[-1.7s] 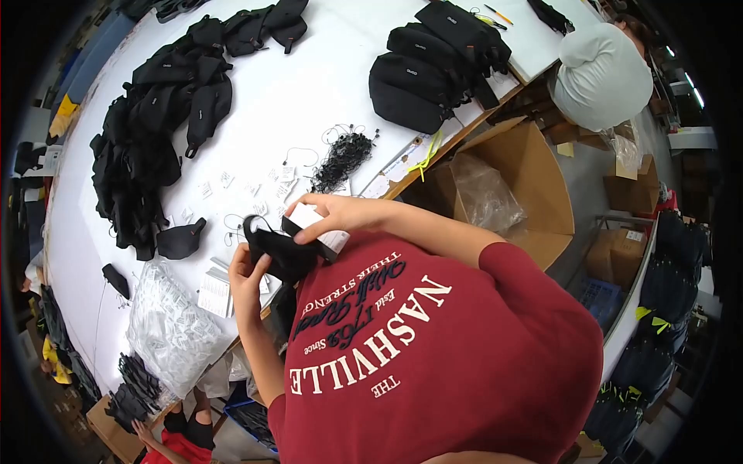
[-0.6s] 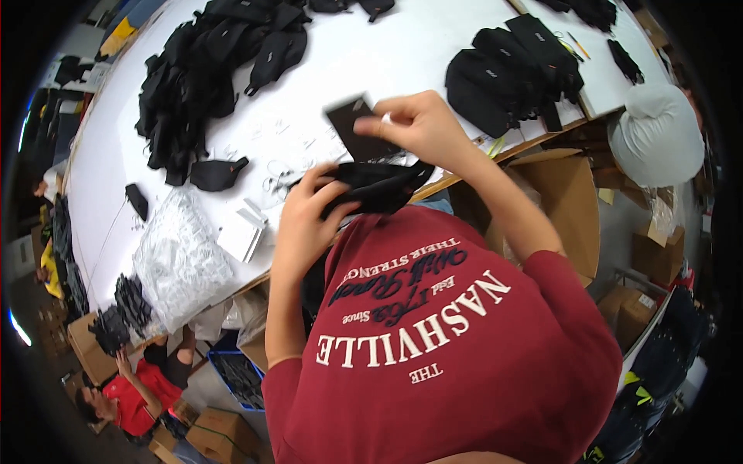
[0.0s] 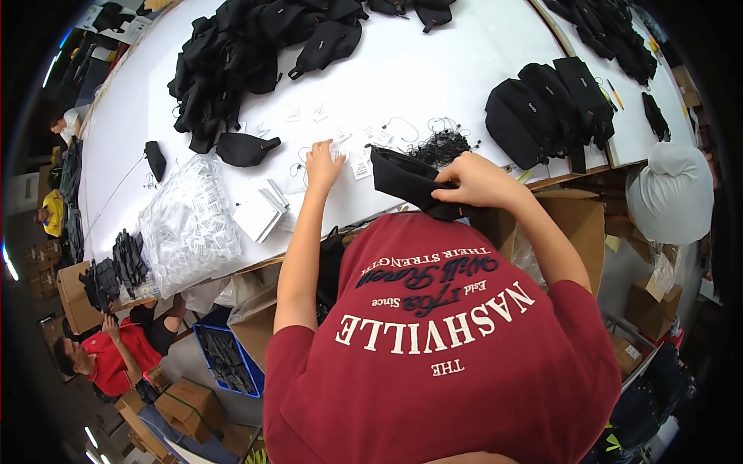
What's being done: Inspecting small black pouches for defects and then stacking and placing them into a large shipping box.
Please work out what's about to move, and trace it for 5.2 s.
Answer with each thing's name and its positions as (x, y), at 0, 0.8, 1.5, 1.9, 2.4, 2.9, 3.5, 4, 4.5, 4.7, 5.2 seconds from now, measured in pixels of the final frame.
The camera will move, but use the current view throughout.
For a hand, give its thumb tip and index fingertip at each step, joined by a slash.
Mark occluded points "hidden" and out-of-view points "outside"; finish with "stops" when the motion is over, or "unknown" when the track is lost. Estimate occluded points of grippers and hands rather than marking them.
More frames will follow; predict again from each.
black zip pouch: (412, 182) (373, 157) (390, 194) (346, 157) (388, 179) (408, 191) (519, 107) stops
black and white hang tag: hidden hidden hidden hidden hidden hidden (261, 204) (258, 208) (309, 174) (347, 174) (363, 204)
black tag string: hidden hidden hidden hidden hidden hidden hidden (401, 125) (386, 137) (369, 153) (370, 179)
left hand: (343, 150)/(336, 141) (336, 133)/(341, 121) (381, 109)/(393, 107) (305, 90)/(322, 82) (340, 179)/(319, 151) (360, 208)/(356, 189) (277, 203)/(243, 198) (269, 206)/(243, 194) (315, 180)/(297, 165) (351, 176)/(341, 162) (344, 185)/(358, 181)
right hand: (438, 199)/(442, 192) (418, 172)/(429, 180) (413, 108)/(412, 95) (401, 217)/(401, 208) (433, 163)/(414, 170) (441, 172)/(441, 165) (541, 118)/(556, 112) (418, 133)/(419, 130) (390, 141)/(391, 140) (374, 161)/(376, 157) (379, 178)/(381, 173)

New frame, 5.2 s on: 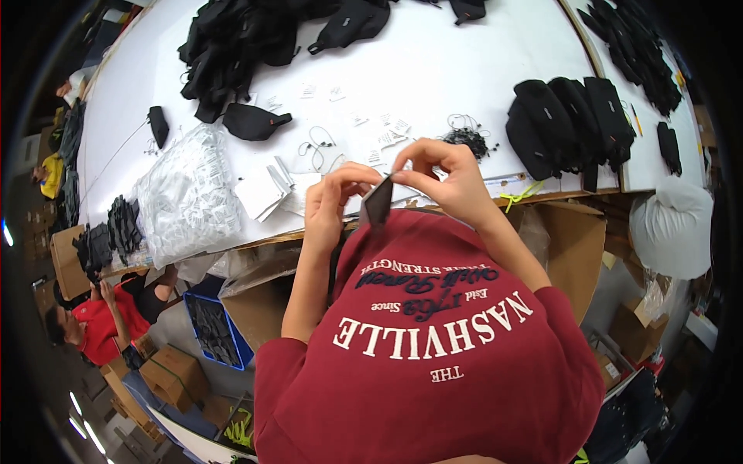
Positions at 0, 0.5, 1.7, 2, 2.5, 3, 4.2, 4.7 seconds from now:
black zip pouch: (252, 122) (252, 122) (351, 159) (353, 165) (362, 189) (360, 194) (394, 198) (404, 194)
black and white hang tag: (377, 202) (368, 163) (403, 175) (412, 178) (388, 188) (383, 188) (436, 177) (449, 170)
black tag string: (388, 176) (375, 155) (363, 175) (372, 163) (384, 175) (384, 179) hidden hidden
left hand: (359, 180)/(374, 177) (351, 136)/(352, 134) (353, 179)/(350, 174) (341, 172)/(340, 167) (379, 184)/(378, 182) (378, 190)/(374, 188) (372, 210)/(373, 192) (386, 198)/(381, 188)
right hand: (397, 177)/(399, 172) (386, 160)/(385, 166) (370, 180)/(369, 175) (397, 159)/(396, 154) (394, 168)/(392, 161) (391, 173)/(391, 166) (452, 140)/(448, 127) (478, 120)/(474, 113)

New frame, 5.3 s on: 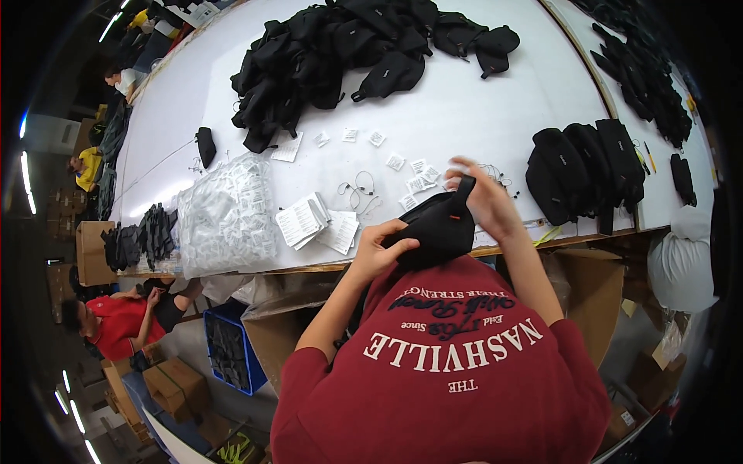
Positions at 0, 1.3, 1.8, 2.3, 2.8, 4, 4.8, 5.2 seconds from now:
black zip pouch: (437, 230) (422, 266) (433, 233) (442, 221) (458, 195) (434, 219) (394, 198) (431, 232)
black and white hang tag: hidden (450, 172) (427, 196) hidden hidden hidden hidden hidden
small white desiccant packet: (376, 138) (376, 138) (376, 138) (406, 151) (447, 172) hidden hidden hidden
left hand: (414, 245)/(410, 238) (407, 294)/(399, 282) (423, 248)/(420, 234) (399, 163)/(391, 158) (432, 173)/(429, 160) (406, 148)/(423, 155) (348, 140)/(367, 139) (402, 235)/(390, 199)
right hand: (474, 169)/(453, 162) (460, 163)/(458, 191) (441, 216)/(456, 210) (464, 240)/(473, 231) (471, 211)/(480, 207) (445, 185)/(449, 178) (442, 240)/(443, 225) (483, 211)/(466, 213)

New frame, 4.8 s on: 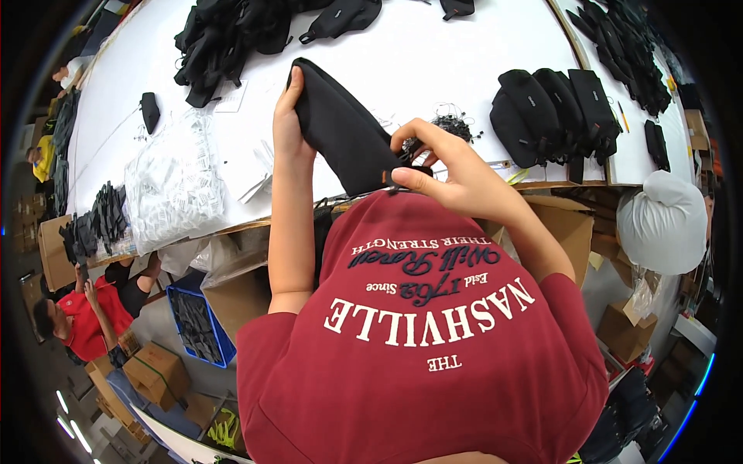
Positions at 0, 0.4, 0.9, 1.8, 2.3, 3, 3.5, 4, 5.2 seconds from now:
black zip pouch: (345, 133) (387, 172) (401, 184) (532, 101) stops
black and white hang tag: hidden hidden hidden (243, 175) (254, 152) (321, 135) (358, 133) (357, 133) (367, 169)
black tag string: hidden hidden hidden hidden (399, 141) (423, 105) (421, 95) (384, 116) (373, 142)
left hand: (292, 74)/(314, 73) (354, 172)/(339, 132) (358, 176)/(363, 160) (259, 182)/(222, 174) (269, 167)/(231, 148) (337, 147)/(317, 129) (366, 130)/(356, 123) (370, 133)/(359, 122) (357, 142)/(366, 143)
right hand: (401, 173)/(402, 156) (446, 145)/(426, 148) (440, 167)/(433, 150) (417, 126)/(419, 126) (398, 140)/(401, 140) (424, 110)/(425, 110) (422, 94)/(418, 98) (386, 124)/(390, 118) (382, 146)/(384, 138)

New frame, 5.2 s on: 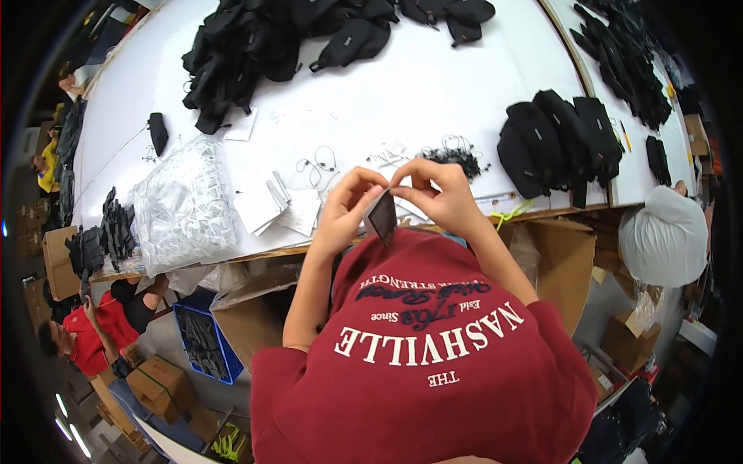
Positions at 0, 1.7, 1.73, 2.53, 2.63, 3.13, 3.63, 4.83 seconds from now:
black zip pouch: hidden (373, 125) (378, 125) (392, 148) (393, 148) (395, 159) (398, 171) (398, 165)
bunch of black zip pouches: hidden (322, 123) (324, 122) (342, 124) stops
black and white hang tag: (382, 215) (400, 161) (403, 160) (414, 192) (432, 173) (414, 192) (394, 213) (414, 205)
black tag string: (388, 188) hidden hidden (405, 181) (404, 186) (398, 190) (390, 194) (400, 187)
left hand: (372, 188)/(380, 187) (358, 127)/(371, 128) (368, 137)/(381, 139) (385, 175)/(392, 169) (389, 182)/(394, 175) (386, 189)/(390, 182) (368, 181)/(368, 180) (395, 193)/(393, 196)
right hand: (396, 192)/(398, 184) (420, 158)/(419, 162) (420, 158)/(419, 162) (413, 184)/(417, 182) (413, 191)/(414, 189) (405, 196)/(405, 191) (413, 197)/(416, 190) (404, 182)/(405, 189)

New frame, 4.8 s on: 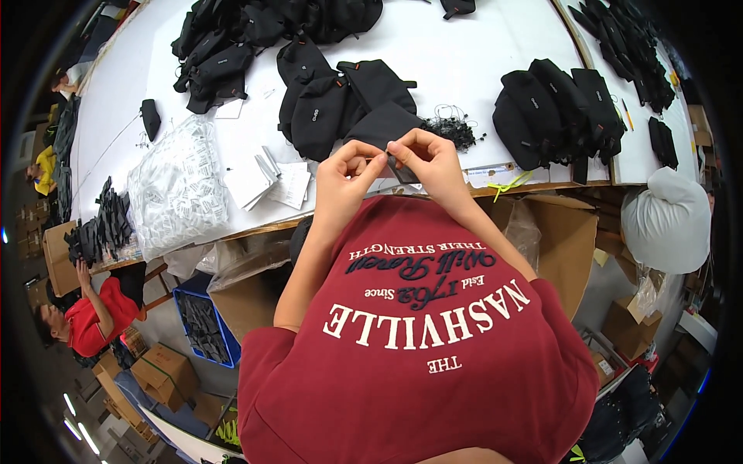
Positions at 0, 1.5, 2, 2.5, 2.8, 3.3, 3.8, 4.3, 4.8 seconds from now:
black zip pouch: (384, 129) (393, 143) (428, 213) (407, 195) (394, 194) (382, 194) (362, 193) (422, 213) (446, 183)
black and white hang tag: (402, 169) (431, 213) hidden hidden hidden (462, 194) (504, 152) (486, 133) (427, 148)
left hand: (381, 157)/(380, 161) (403, 187)/(404, 189) (396, 186)/(388, 146) (373, 206)/(381, 199) (376, 210)/(388, 196) (362, 215)/(346, 208) (343, 206)/(325, 200) (411, 225)/(395, 216) (445, 207)/(434, 195)
right hand: (391, 146)/(392, 154) (415, 147)/(396, 128) (407, 155)/(413, 146) (437, 206)/(435, 187) (427, 189)/(429, 179) (447, 217)/(447, 206) (511, 161)/(511, 159) (483, 113)/(476, 126) (443, 156)/(450, 158)

